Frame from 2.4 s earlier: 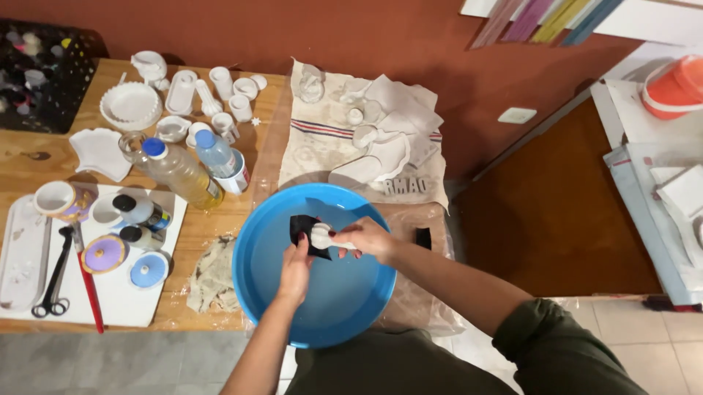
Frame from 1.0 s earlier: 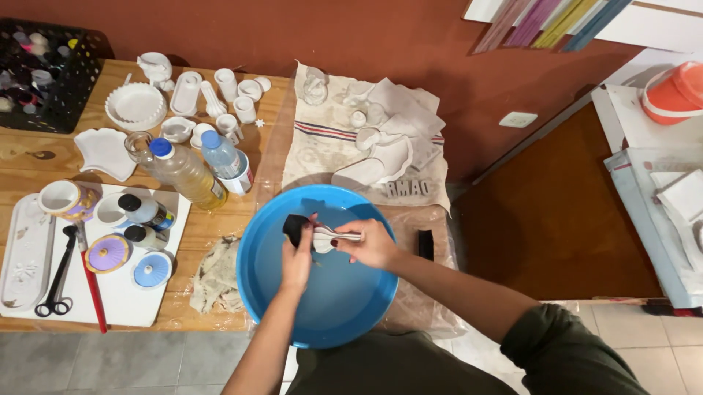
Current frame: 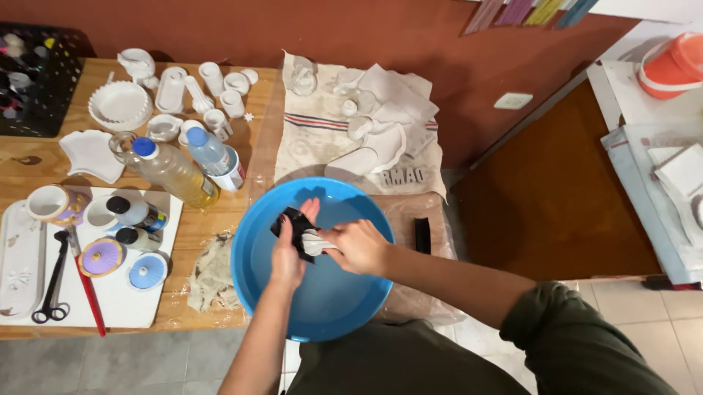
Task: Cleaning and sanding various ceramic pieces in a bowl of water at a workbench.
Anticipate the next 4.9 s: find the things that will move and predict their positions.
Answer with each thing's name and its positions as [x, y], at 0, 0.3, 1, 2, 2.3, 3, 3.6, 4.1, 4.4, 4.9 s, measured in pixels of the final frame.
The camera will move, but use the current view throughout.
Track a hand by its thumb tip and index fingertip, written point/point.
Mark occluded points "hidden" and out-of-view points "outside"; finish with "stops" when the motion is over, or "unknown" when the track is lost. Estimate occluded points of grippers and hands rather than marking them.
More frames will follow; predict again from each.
white fluted ceramic candle holder: [317, 242] [347, 212] [434, 201] [421, 219] [416, 227] [414, 222] [410, 241] [412, 237] [425, 210] [457, 210]
black sandpaper piece: [293, 230] [314, 241] [395, 219] [414, 229] [412, 233] [413, 235] [413, 232] [414, 231] [415, 235] [422, 235]
left hand: [282, 215]/[309, 202] [306, 238]/[310, 207] [381, 221]/[374, 203] [416, 246]/[405, 220] [418, 254]/[402, 214] [421, 258]/[400, 215] stops
right hand: [328, 253]/[318, 236] [353, 224]/[347, 205] [444, 214]/[438, 207] [422, 223]/[422, 213] [418, 236]/[416, 218] [415, 237]/[415, 224] [415, 244]/[416, 230] [416, 241]/[412, 225] [424, 221]/[422, 209] [468, 194]/[450, 203]

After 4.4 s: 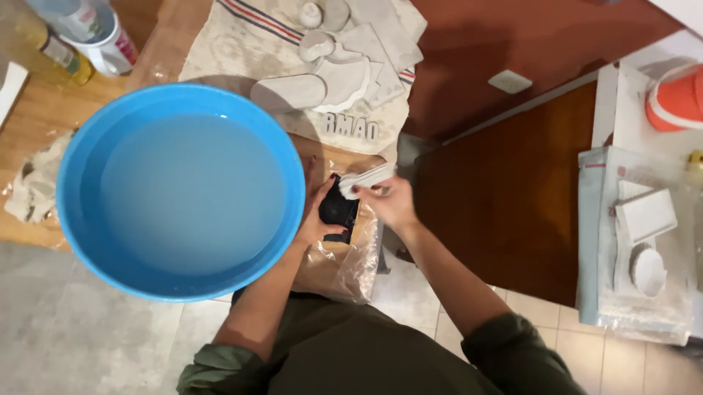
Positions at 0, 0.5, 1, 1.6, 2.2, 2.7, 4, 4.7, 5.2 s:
white fluted ceramic candle holder: [364, 181] [392, 193] [327, 211] [162, 170] [274, 189] [241, 183] [171, 169] [180, 174] [179, 172]
black sandpaper piece: [337, 206] [345, 209] [343, 208] [342, 207] [347, 189] [282, 166] [325, 205] stops
black sandpaper strip: [337, 236] [337, 236] [338, 226] [338, 220] [344, 194] [329, 156] [73, 135] [29, 141] [8, 141]
left hand: [345, 234]/[334, 178] [346, 236]/[337, 175] [355, 253]/[334, 168] [191, 181]/[164, 140] [281, 213]/[291, 163] [251, 213]/[267, 171] [191, 183]/[169, 145] [198, 182]/[180, 151] [199, 178]/[186, 148]
right hand: [357, 193]/[361, 179] [411, 178]/[387, 183] [351, 184]/[319, 194] [347, 216]/[357, 217] [365, 201]/[371, 201] [350, 174]/[354, 173] [207, 171]/[185, 136] [185, 182]/[163, 149] [183, 182]/[154, 152]

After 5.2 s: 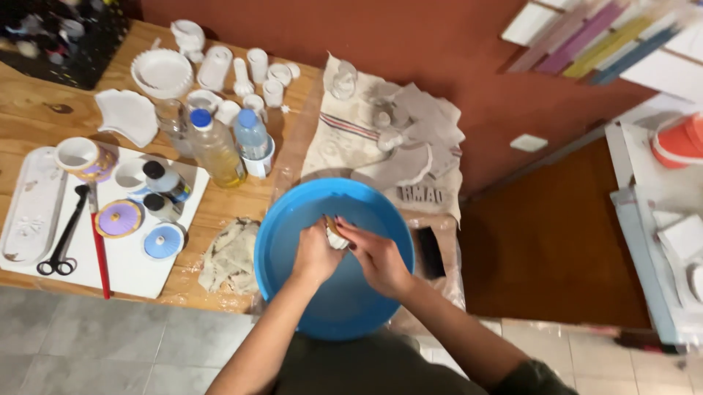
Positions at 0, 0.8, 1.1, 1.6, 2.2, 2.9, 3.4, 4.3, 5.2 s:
white fluted ceramic candle holder: [336, 237] [339, 241] [337, 241] [339, 242] [334, 241] [334, 241] [335, 242] [347, 227] [350, 234]
black sandpaper strip: [332, 225] [347, 232] [346, 233] [344, 235] [342, 238] [339, 236] [352, 232] hidden hidden
left hand: [351, 239]/[339, 219] [350, 259]/[343, 222] [350, 262]/[351, 236] [348, 263]/[352, 237] [349, 258]/[354, 237] [348, 260]/[352, 236] [348, 261]/[353, 238] [348, 243]/[348, 211] [344, 243]/[342, 214]
right hand: [356, 242]/[340, 224] [368, 243]/[342, 229] [364, 241]/[341, 225] [368, 243]/[341, 231] [365, 248]/[338, 234] [367, 251]/[340, 236] [381, 249]/[353, 232] [384, 233]/[363, 207] [377, 246]/[355, 216]

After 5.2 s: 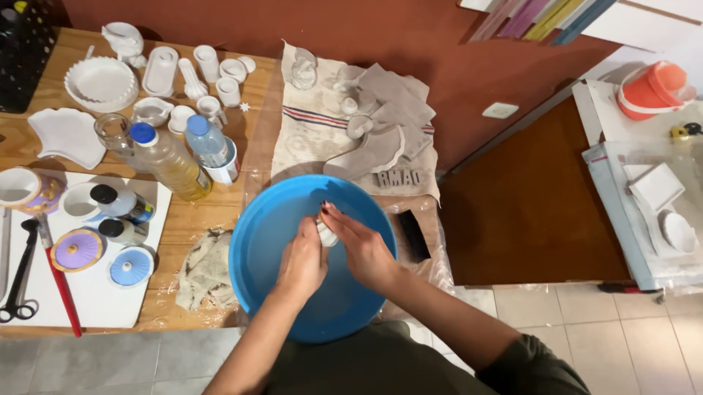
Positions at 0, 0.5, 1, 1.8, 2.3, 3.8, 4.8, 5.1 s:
white fluted ceramic candle holder: [326, 234] [327, 234] [323, 232] [322, 234] [325, 234] [322, 230] [312, 225] [307, 227]
black sandpaper strip: hidden hidden hidden hidden hidden [335, 221] [366, 240] [358, 242]
left hand: [322, 244]/[315, 215] [323, 246]/[316, 216] [325, 242]/[321, 217] [327, 248]/[321, 222] [327, 246]/[321, 217] [323, 244]/[316, 216] [301, 212]/[305, 213] [301, 213]/[305, 216]
right hand: [355, 243]/[326, 216] [356, 245]/[327, 219] [357, 248]/[327, 226] [372, 249]/[340, 234] [355, 243]/[324, 218] [358, 244]/[335, 220] [377, 234]/[366, 218] [370, 237]/[359, 218]

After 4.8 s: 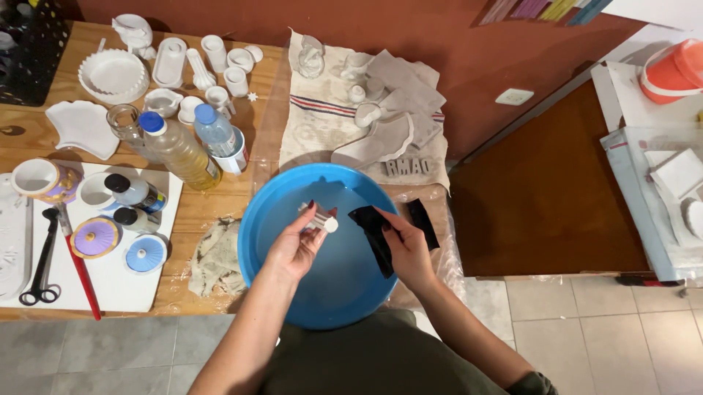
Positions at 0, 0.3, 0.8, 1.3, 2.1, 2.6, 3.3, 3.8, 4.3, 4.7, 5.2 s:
white fluted ceramic candle holder: [320, 219] [315, 221] [319, 207] [334, 216] [340, 224] [339, 225] [344, 229] [343, 226] [337, 236] [332, 236] [343, 234]
black sandpaper strip: [373, 234] [366, 235] [364, 229] [366, 222] [378, 220] [376, 222] [376, 224] [376, 219] [361, 209] [350, 213] [367, 245]
left hand: [309, 206]/[313, 207] [309, 207]/[313, 211] [313, 218]/[318, 216] [331, 236]/[340, 233] [343, 251]/[350, 227] [342, 251]/[348, 226] [339, 249]/[345, 219] [338, 248]/[344, 226] [343, 247]/[342, 232] [341, 247]/[340, 232] [342, 240]/[335, 223]
right hand: [385, 228]/[374, 212] [378, 230]/[367, 211] [374, 223]/[363, 205] [380, 211]/[369, 197] [394, 211]/[381, 196] [392, 213]/[379, 197] [391, 216]/[378, 198] [388, 215]/[377, 195] [383, 223]/[368, 201] [379, 233]/[358, 210] [384, 234]/[370, 210]

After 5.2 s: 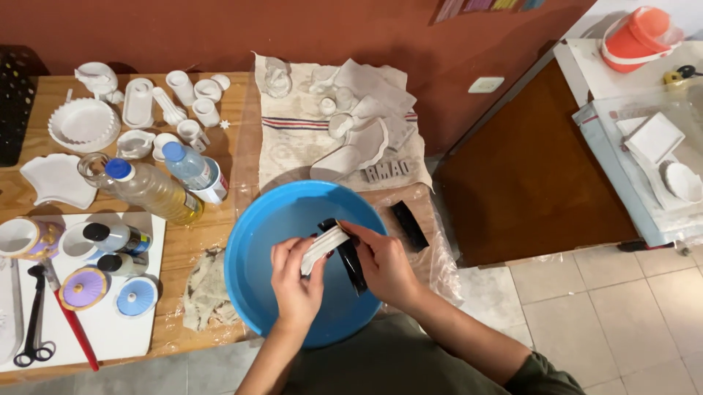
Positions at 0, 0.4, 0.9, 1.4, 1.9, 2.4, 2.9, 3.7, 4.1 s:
white fluted ceramic candle holder: [322, 248] [309, 234] [307, 237] [326, 246] stops
black sandpaper strip: [347, 256] [354, 229] [351, 249] [349, 258] [341, 221] [324, 237] stops
left hand: [322, 253]/[312, 238] [301, 242]/[304, 230] [309, 241]/[302, 227] [331, 254]/[320, 236] [323, 259]/[310, 225] [321, 260]/[309, 239] [322, 264]/[316, 241] stops
right hand: [363, 243]/[346, 220] [369, 228]/[356, 210] [359, 235]/[350, 223] [351, 240]/[340, 238] [352, 229]/[337, 212] [345, 254]/[314, 233] stops

